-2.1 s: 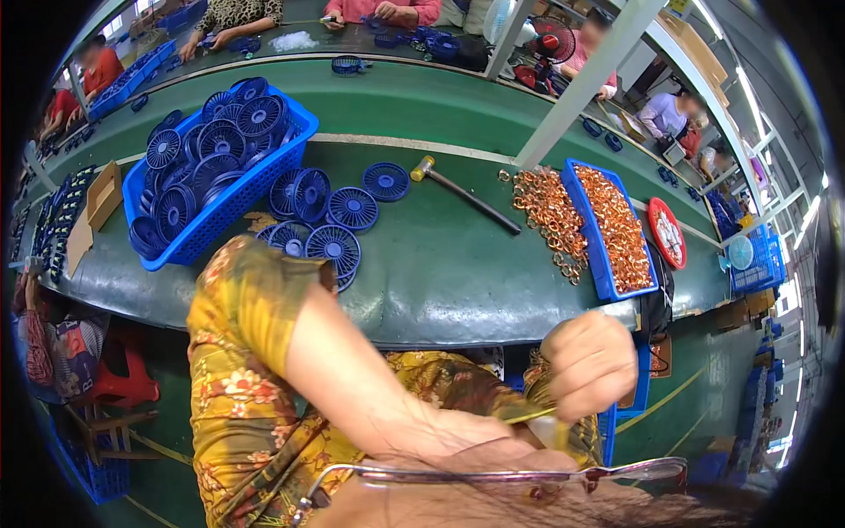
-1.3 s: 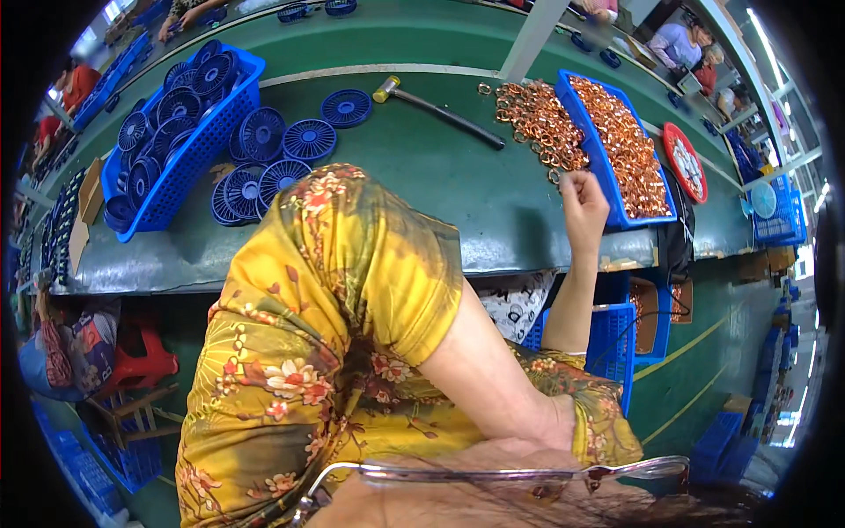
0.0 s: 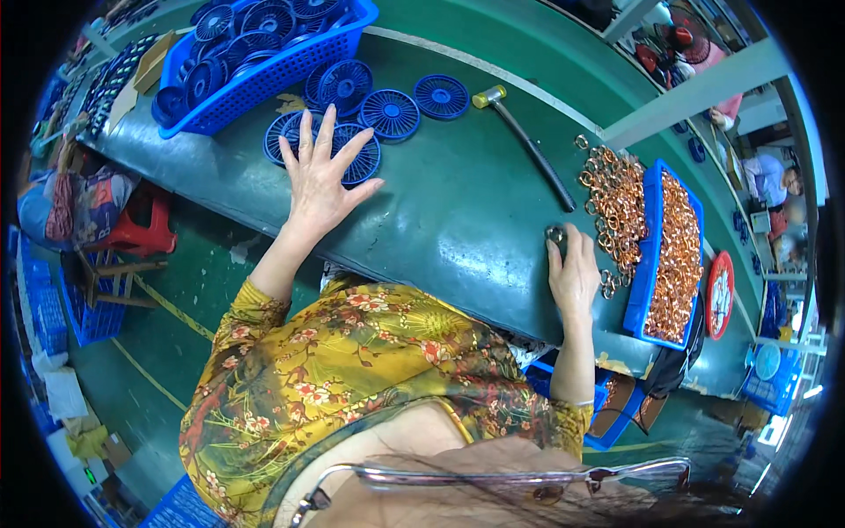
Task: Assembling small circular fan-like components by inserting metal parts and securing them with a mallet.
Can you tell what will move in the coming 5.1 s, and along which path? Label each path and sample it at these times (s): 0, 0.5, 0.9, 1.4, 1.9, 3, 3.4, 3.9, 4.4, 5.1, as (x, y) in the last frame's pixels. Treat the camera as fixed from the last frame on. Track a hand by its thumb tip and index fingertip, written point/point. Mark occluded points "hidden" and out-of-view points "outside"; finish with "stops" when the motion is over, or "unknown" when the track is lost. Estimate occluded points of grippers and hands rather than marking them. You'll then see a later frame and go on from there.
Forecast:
blue round fan grille: (440, 96) (440, 96) (440, 96) (440, 96) (440, 96) (452, 99) (493, 134) (499, 220) (492, 233) (516, 260)
copper ring: (554, 235) (535, 219) (519, 219) (529, 214) (536, 219) (546, 209) (529, 232) (500, 224) (484, 234) hidden
left hand: (374, 180)/(370, 133) (366, 138)/(360, 101) (455, 111)/(444, 72) (511, 434)/(567, 407) (494, 488)/(523, 478) (457, 127)/(448, 83) (486, 129)/(463, 136) (483, 216)/(487, 205) (474, 228)/(493, 201) (491, 275)/(513, 248)
right hand: (554, 244)/(570, 225) (533, 230)/(538, 223) (525, 220)/(527, 219) (536, 222)/(541, 222) (536, 226)/(539, 224) (541, 217)/(548, 214) (523, 240)/(534, 234) (491, 231)/(504, 235) (481, 245)/(500, 220) (517, 265)/(545, 218)

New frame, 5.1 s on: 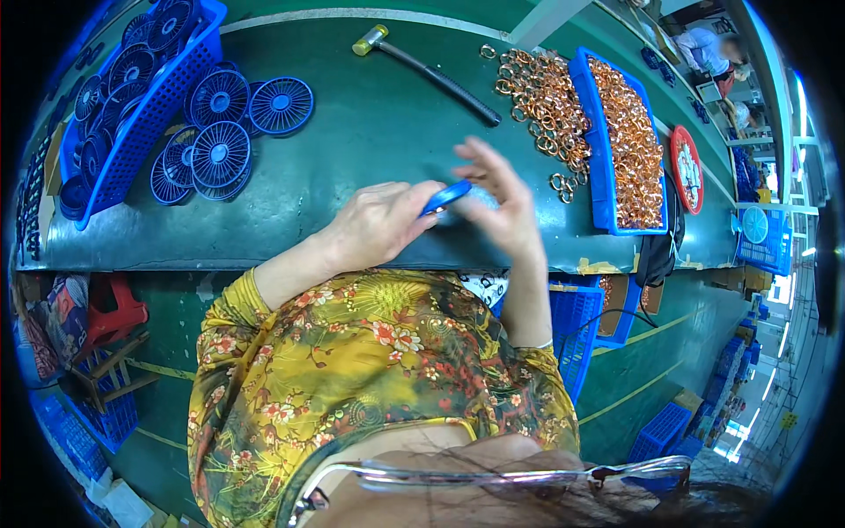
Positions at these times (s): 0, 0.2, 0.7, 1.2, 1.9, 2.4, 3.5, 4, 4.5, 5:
blue round fan grille: (445, 198) (431, 182) (407, 179) stops
blue round fan grille: (280, 106) (280, 106) (280, 106) (343, 122) (398, 165) (396, 163) (392, 171) (346, 155) stops
blue round fan grille: (220, 153) (220, 153) (220, 153) (220, 153) (220, 153) (220, 153) (220, 153) (220, 153) (255, 156) (364, 164)
copper ring: hidden hidden (532, 148) (489, 170) (415, 164) (411, 162) (403, 182) hidden hidden hidden
copper ring: hidden hidden hidden hidden hidden hidden hidden (518, 152) (453, 158) (385, 169)
left hand: (430, 221)/(441, 185) (429, 205)/(454, 187) (305, 113)/(280, 65) (355, 125)/(330, 122) (395, 153)/(397, 145) (386, 137)/(399, 138) (400, 192)/(401, 151) (370, 177)/(345, 117) (268, 166)/(244, 147) (348, 162)/(353, 152)
right hand: (455, 200)/(470, 140) (535, 145)/(554, 148) (521, 157)/(522, 149) (476, 184)/(488, 174) (408, 181)/(420, 176) (406, 178)/(415, 172) (512, 142)/(523, 133) (514, 154)/(519, 157) (443, 170)/(455, 165) (386, 185)/(386, 178)

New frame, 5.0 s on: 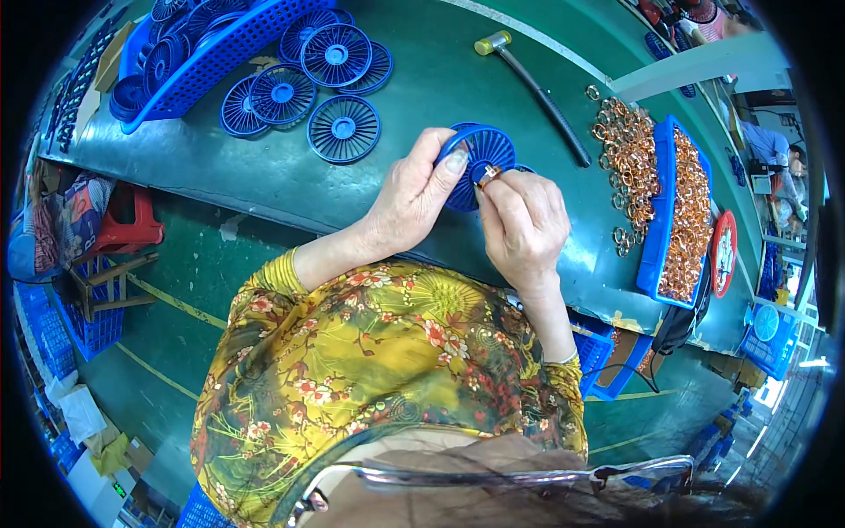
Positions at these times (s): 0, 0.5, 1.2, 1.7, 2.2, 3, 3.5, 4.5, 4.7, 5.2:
blue round fan grille: (475, 165) (474, 188) (463, 151) (408, 108) stops
blue round fan grille: (343, 128) (343, 128) (343, 128) (343, 128) (348, 108) (455, 159) (450, 202) (365, 128) (357, 131) (357, 131)
copper ring: (488, 176) (480, 190) hidden hidden hidden hidden hidden hidden hidden hidden
copper ring: hidden hidden hidden (593, 141) (517, 169) (461, 166) hidden hidden hidden hidden
left hand: (460, 158)/(460, 148) (466, 191)/(477, 148) (445, 176)/(463, 136) (434, 191)/(434, 138) (354, 126)/(340, 112) (441, 186)/(439, 151) (452, 202)/(456, 154) (376, 161)/(389, 129) (352, 143)/(351, 110) (240, 37)/(231, 25)
right hand: (483, 191)/(489, 185) (476, 210)/(485, 176) (594, 128)/(600, 136) (589, 144)/(593, 145) (508, 183)/(521, 176) (454, 182)/(465, 174) (453, 216)/(452, 187) (609, 173)/(610, 183) (600, 176)/(610, 179) (592, 179)/(604, 181)

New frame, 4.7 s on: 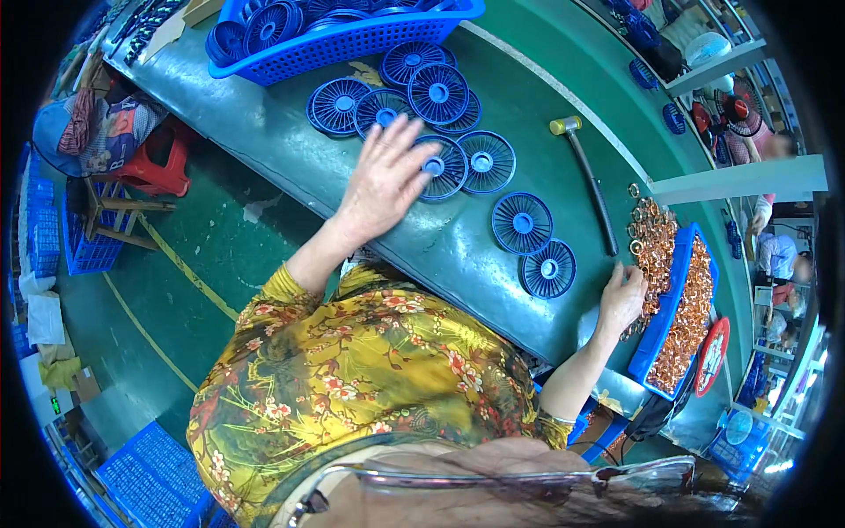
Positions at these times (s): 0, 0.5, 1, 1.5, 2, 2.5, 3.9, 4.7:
blue round fan grille: (437, 92) (437, 92) (437, 92) (417, 68) (371, 49) (388, 37) (543, 272) (508, 302)
blue round fan grille: (458, 112) (458, 112) (458, 112) (458, 112) (411, 72) hidden (394, 54) (394, 54)
blue round fan grille: (411, 62) (411, 62) (411, 62) (380, 42) (322, 51) stops
blue plastic basket of fan grilles: (333, 28) (336, 23) (308, 5) stops
copper ring: hidden hidden hidden hidden hidden (625, 266) (551, 281) (514, 316)
left hand: (424, 176)/(433, 147) (352, 37)/(348, 20) (334, 10)/outside (434, 99)/(440, 73) (410, 61)/(408, 43) (401, 61)/(396, 47) (528, 292)/(544, 250) (500, 322)/(515, 290)
right hand: (620, 264)/(628, 268) (612, 265)/(622, 270) (612, 264)/(620, 269) (613, 262)/(621, 269) (615, 265)/(621, 275) (617, 272)/(622, 271) (534, 283)/(563, 274) (511, 322)/(538, 296)

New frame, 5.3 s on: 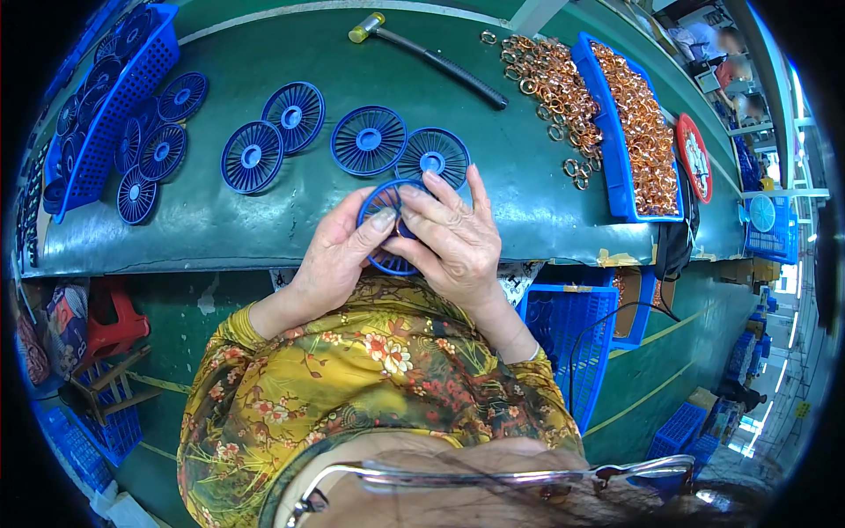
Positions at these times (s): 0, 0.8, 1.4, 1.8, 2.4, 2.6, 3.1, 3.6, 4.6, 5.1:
blue round fan grille: (400, 226) (415, 203) (410, 193) (418, 245) (223, 132) (200, 134) (220, 136) stops
blue round fan grille: (162, 152) (162, 152) (162, 152) (162, 152) (162, 152) (162, 152) (162, 152) (133, 162) (370, 182) (375, 260)
copper ring: (401, 226) (439, 211) (421, 201) (416, 241) (231, 129) hidden hidden hidden hidden hidden
copper ring: hidden hidden hidden hidden hidden hidden (540, 147) (484, 159) (381, 191) (383, 267)
left hand: (384, 210)/(400, 191) (391, 189)/(405, 174) (397, 215)/(394, 194) (405, 250)/(419, 206) (233, 136)/(202, 118) (213, 142)/(198, 122) (174, 168)/(135, 150) (135, 162)/(130, 162) (356, 186)/(354, 165) (371, 250)/(388, 211)
right hand: (394, 243)/(406, 210) (431, 232)/(437, 214) (412, 224)/(418, 212) (414, 269)/(414, 230) (541, 136)/(562, 131) (528, 138)/(538, 146) (534, 148)/(542, 150) (472, 171)/(482, 165) (379, 209)/(386, 194) (381, 276)/(363, 245)

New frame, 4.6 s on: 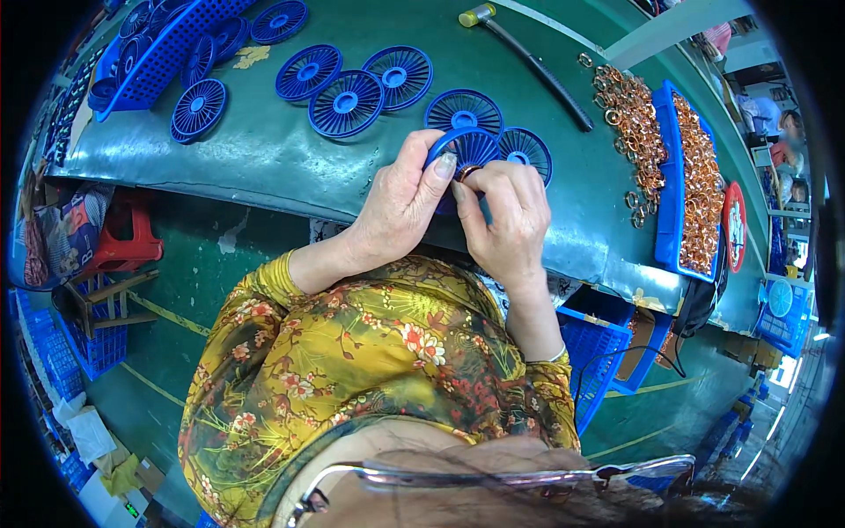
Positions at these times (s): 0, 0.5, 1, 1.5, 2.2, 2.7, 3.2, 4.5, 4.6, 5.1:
blue round fan grille: (462, 161) (454, 238) (454, 198) (391, 135) (422, 157) (431, 190) (476, 213) (493, 183) (493, 183) (495, 157)
copper ring: (469, 173) (458, 247) (456, 208) (393, 136) (423, 158) (447, 194) hidden (502, 174) (504, 175) (633, 77)
left hand: (448, 161)/(448, 141) (455, 226)/(474, 194) (446, 208)/(446, 167) (379, 131)/(379, 106) (398, 149)/(407, 128) (430, 183)/(437, 160) (492, 194)/(494, 191) (491, 162)/(489, 160) (490, 166)/(491, 165) (492, 150)/(480, 136)
right hand: (460, 190)/(474, 178) (452, 256)/(445, 220) (462, 196)/(468, 151) (509, 105)/(533, 69) (482, 151)/(495, 119) (460, 224)/(472, 216) (505, 234)/(524, 231) (506, 200)/(510, 186) (519, 194)/(520, 182) (648, 72)/(635, 77)

